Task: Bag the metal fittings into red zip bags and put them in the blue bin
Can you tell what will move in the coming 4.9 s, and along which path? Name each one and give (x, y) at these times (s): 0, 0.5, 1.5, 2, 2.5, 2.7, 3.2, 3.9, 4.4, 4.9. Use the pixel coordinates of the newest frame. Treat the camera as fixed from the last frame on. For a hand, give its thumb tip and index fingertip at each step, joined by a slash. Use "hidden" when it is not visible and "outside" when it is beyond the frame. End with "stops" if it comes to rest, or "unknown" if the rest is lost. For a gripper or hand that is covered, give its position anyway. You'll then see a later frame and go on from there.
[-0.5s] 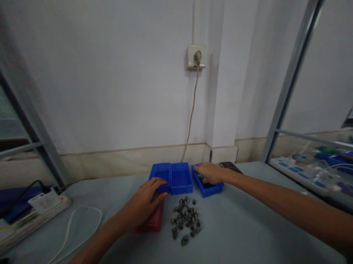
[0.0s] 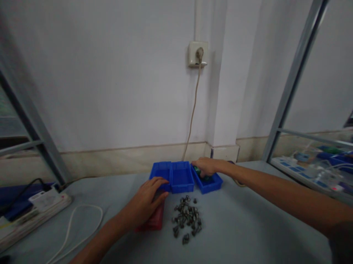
blue plastic bin: (207, 181) (207, 181) (207, 179) (207, 176) (207, 176) (207, 176) (204, 175) (203, 171) (202, 170) (202, 168)
bunch of green plastic bags: hidden hidden (205, 175) (224, 216) (215, 228) (216, 229) (224, 234) stops
left hand: (166, 192)/(169, 183) (167, 192)/(170, 183) (166, 193)/(169, 183) (166, 191)/(169, 181) (163, 199)/(167, 183) (162, 206)/(166, 186) (164, 201)/(169, 183) (170, 192)/(175, 183) (171, 185)/(172, 183) (172, 183)/(175, 181)

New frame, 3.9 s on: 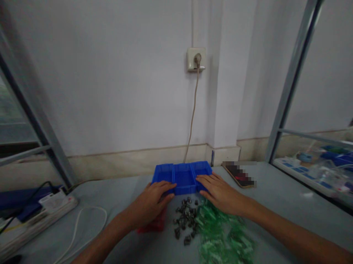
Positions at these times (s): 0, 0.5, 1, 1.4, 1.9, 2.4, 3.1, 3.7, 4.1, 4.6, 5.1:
red zip bag with contents: (156, 213) (156, 213) (156, 213) (156, 213) (156, 213) (153, 207) (185, 190) (182, 195) (187, 194) (189, 192) (188, 188)
left hand: (172, 194)/(177, 185) (172, 187)/(174, 185) (174, 186)/(177, 184) (172, 190)/(174, 179) (154, 218)/(162, 203) (157, 209)/(156, 213) (170, 184)/(182, 174) (179, 189)/(176, 173) (179, 195)/(184, 189) (179, 192)/(180, 204) (176, 194)/(184, 186)
right hand: (200, 192)/(194, 181) (197, 187)/(195, 185) (198, 184)/(194, 184) (199, 184)/(194, 178) (200, 187)/(196, 180) (192, 196)/(189, 190) (187, 183)/(189, 181) (191, 189)/(193, 191) (193, 191)/(190, 190) (196, 184)/(195, 185) (196, 182)/(195, 187)

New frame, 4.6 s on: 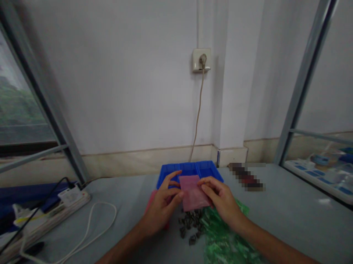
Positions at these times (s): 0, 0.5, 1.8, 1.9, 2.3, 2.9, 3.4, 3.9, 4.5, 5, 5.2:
red zip bag with contents: (194, 192) (193, 188) (188, 188) (187, 192) (187, 197) (190, 200) (194, 192) (188, 194) (193, 200) (192, 193) (194, 195)
left hand: (184, 191)/(185, 204) (181, 193)/(189, 186) (182, 193)/(186, 191) (181, 192)/(184, 193) (180, 190)/(178, 201) (181, 192)/(182, 207) (181, 203)/(193, 191) (181, 193)/(181, 182) (179, 198)/(188, 190) stops
right hand: (201, 184)/(200, 186) (201, 183)/(200, 187) (198, 190)/(196, 191) (197, 189)/(196, 192) (198, 189)/(201, 191) (198, 193)/(197, 193) (200, 187)/(204, 187) (198, 191)/(198, 195) (198, 192)/(196, 191) (199, 188)/(203, 188) (200, 188)/(204, 188)

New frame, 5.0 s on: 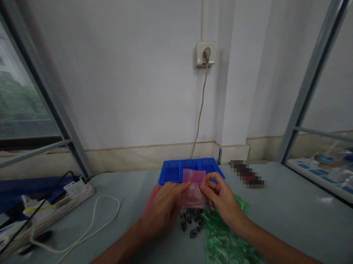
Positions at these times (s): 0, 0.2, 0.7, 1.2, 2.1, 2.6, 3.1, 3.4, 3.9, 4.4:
red zip bag with contents: (194, 188) (195, 190) (190, 189) (192, 191) (183, 177) (190, 188) (187, 187) (163, 166) (171, 171) (172, 172)
left hand: (180, 196)/(188, 184) (179, 195)/(189, 185) (182, 191)/(179, 173) (181, 190)/(188, 185) (174, 187)/(182, 174) (185, 191)/(187, 187) (179, 187)/(186, 181) (161, 166)/(162, 159) (167, 169)/(170, 167) (168, 172)/(170, 168)
right hand: (200, 184)/(204, 184) (201, 184)/(205, 184) (198, 187)/(198, 190) (202, 183)/(199, 186) (198, 195)/(195, 179) (201, 187)/(198, 188) (203, 183)/(202, 179) stops

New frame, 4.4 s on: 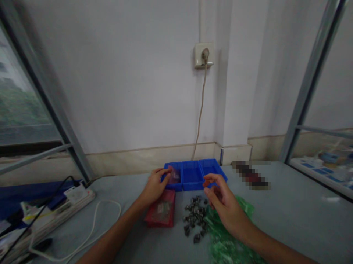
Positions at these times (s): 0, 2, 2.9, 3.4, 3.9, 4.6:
red zip bag with contents: (162, 208) (163, 203) (199, 199) (191, 189) (198, 190) (194, 192)
left hand: (169, 174)/(171, 170) (169, 199)/(165, 207) (185, 205)/(195, 187) (189, 194)/(192, 201) (186, 199)/(192, 198) (184, 202)/(195, 191)
right hand: (206, 188)/(204, 180) (202, 194)/(198, 192) (206, 187)/(201, 189) (201, 189)/(201, 193) (207, 183)/(209, 185) (205, 186)/(204, 191)

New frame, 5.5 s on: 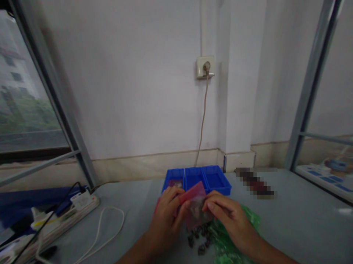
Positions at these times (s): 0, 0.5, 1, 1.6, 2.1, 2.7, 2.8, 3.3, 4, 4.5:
red zip bag with contents: (195, 203) (198, 207) (197, 205) (200, 206) (200, 204) (201, 203) (202, 202) (197, 196) (201, 205) (199, 198)
left hand: (188, 203)/(193, 200) (190, 202)/(195, 199) (191, 203)/(190, 207) (195, 208)/(195, 210) (197, 211)/(194, 208) (191, 201)/(194, 201) (188, 199)/(189, 186) (189, 201)/(194, 199) (195, 217)/(199, 208) (188, 209)/(200, 197)
right hand: (208, 202)/(205, 215) (207, 203)/(199, 203) (206, 204)/(202, 206) (204, 205)/(205, 197) (203, 204)/(202, 204) (208, 198)/(207, 204) (208, 195)/(209, 202) (210, 194)/(207, 191) (209, 193)/(208, 195) (207, 194)/(208, 197)

